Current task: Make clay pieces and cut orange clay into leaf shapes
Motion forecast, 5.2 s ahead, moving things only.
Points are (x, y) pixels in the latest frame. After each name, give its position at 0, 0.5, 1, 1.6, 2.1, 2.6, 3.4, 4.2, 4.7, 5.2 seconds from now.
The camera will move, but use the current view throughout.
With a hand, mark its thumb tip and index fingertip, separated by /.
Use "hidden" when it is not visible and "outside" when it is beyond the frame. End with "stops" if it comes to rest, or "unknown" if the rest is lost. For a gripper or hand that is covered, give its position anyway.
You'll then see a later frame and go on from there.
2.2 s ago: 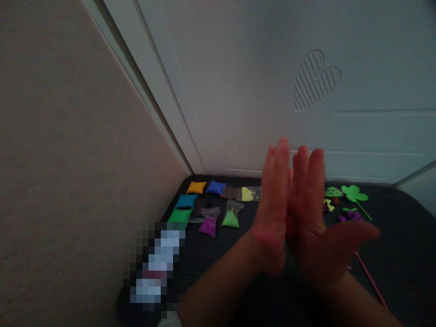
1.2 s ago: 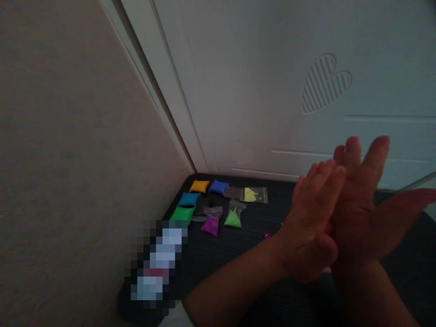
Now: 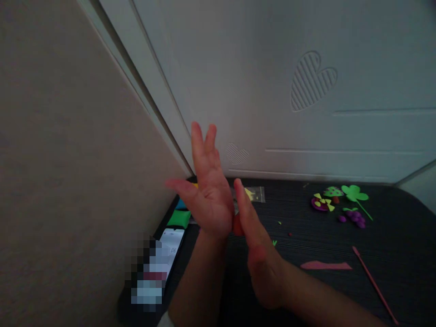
orange clay lump: (238, 224) hidden hidden (252, 218) (292, 214) (252, 190) (303, 190) (300, 196) (304, 203) (304, 205)
left hand: (169, 183)/(205, 122) (349, 246)/(338, 171) unknown
right hand: (254, 258)/(242, 187) (435, 184)/(372, 128) (354, 209)/(310, 152) (281, 236)/(257, 177) (344, 179)/(316, 153) (256, 210)/(254, 182) (287, 198)/(288, 172) (290, 202)/(287, 175) (291, 211)/(288, 187) (290, 214)/(288, 188)

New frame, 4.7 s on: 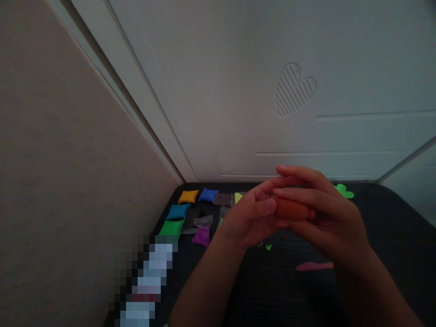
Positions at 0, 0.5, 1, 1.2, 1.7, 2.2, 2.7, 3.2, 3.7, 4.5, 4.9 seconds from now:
orange clay lump: (292, 209) (292, 211) (279, 211) (279, 206) (277, 209) (276, 205) (275, 204) (275, 203) (275, 201) (279, 195) (279, 195)
left hand: (279, 205)/(301, 184) (280, 203)/(306, 183) (277, 226)/(281, 174) (278, 221)/(278, 170) (279, 224)/(278, 172) (279, 220)/(278, 173) (278, 217)/(276, 172) (276, 215)/(274, 171) (275, 212)/(274, 170) (281, 204)/(278, 170) (281, 200)/(281, 170)
right hand: (280, 217)/(275, 194) (280, 220)/(276, 195) (280, 225)/(267, 198) (278, 214)/(271, 192) (278, 217)/(269, 202) (275, 215)/(268, 195) (275, 210)/(266, 191) (276, 206)/(265, 191) (276, 205)/(267, 189) (278, 204)/(271, 185) (277, 209)/(269, 187)

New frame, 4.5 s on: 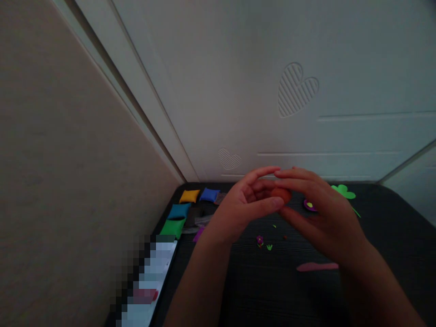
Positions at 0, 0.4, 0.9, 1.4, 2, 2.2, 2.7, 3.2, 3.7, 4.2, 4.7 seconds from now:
left hand: (283, 204)/(280, 170) (283, 200)/(283, 170) (282, 200)/(280, 168) (283, 197)/(283, 171) (281, 194)/(282, 172) (281, 193)/(282, 171) (282, 194)/(284, 172) (281, 193)/(282, 172) (281, 192)/(282, 172) (283, 196)/(283, 172) (280, 193)/(281, 172)
right hand: (279, 204)/(273, 185) (279, 209)/(271, 187) (277, 209)/(268, 184) (276, 208)/(267, 185) (275, 207)/(266, 184) (273, 206)/(266, 183) (271, 206)/(265, 185) (270, 206)/(264, 185) (269, 205)/(262, 185) (273, 204)/(266, 189) (270, 205)/(265, 184)

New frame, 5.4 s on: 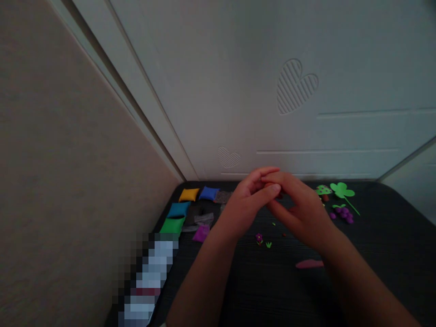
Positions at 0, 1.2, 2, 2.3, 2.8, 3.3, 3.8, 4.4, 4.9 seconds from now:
left hand: (281, 188)/(281, 170) (280, 188)/(280, 169) (281, 190)/(280, 170) (282, 190)/(281, 171) (280, 188)/(280, 170) (280, 188)/(279, 170) (280, 188)/(279, 170) (281, 190)/(277, 167) (278, 188)/(273, 166)
right hand: (268, 197)/(259, 185) (269, 198)/(260, 184) (269, 197)/(262, 184) (269, 198)/(262, 184) (267, 197)/(260, 184) (268, 197)/(259, 186) (268, 198)/(260, 184) (274, 195)/(265, 183) (275, 197)/(270, 183)

